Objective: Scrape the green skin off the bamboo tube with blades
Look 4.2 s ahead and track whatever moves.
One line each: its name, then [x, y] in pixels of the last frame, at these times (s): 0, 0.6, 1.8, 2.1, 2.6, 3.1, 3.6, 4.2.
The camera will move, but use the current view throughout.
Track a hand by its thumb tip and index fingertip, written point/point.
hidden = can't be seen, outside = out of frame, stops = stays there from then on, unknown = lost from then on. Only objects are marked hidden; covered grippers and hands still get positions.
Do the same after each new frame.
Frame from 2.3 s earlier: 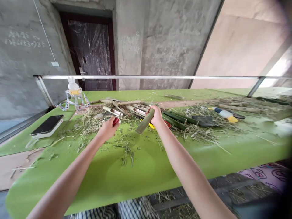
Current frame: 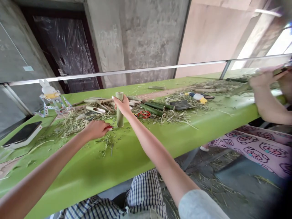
small red-handled knife: [109, 127] [111, 127] [115, 130] [115, 131] [108, 132] [106, 129] [110, 131] [116, 130]
left hand: [110, 129]/[109, 129] [112, 129]/[111, 127] [111, 134]/[113, 131] [112, 134]/[111, 134] [110, 134]/[110, 134] [109, 131]/[109, 131] [112, 133]/[113, 134] [115, 132]/[116, 131]
right hand: [113, 97]/[117, 99] [114, 97]/[118, 100] [111, 101]/[115, 102] [113, 102]/[117, 103] [115, 101]/[118, 102] [116, 101]/[118, 100] [118, 102]/[119, 97] [116, 102]/[120, 107]

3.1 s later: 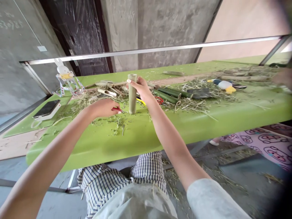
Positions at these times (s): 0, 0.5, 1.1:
small red-handled knife: [117, 109] [121, 112] [126, 112]
left hand: [120, 112]/[119, 113] [123, 114]/[123, 115] [125, 113]/[126, 113]
right hand: [128, 81]/[131, 81] [131, 82]/[132, 77] [129, 82]/[133, 88]

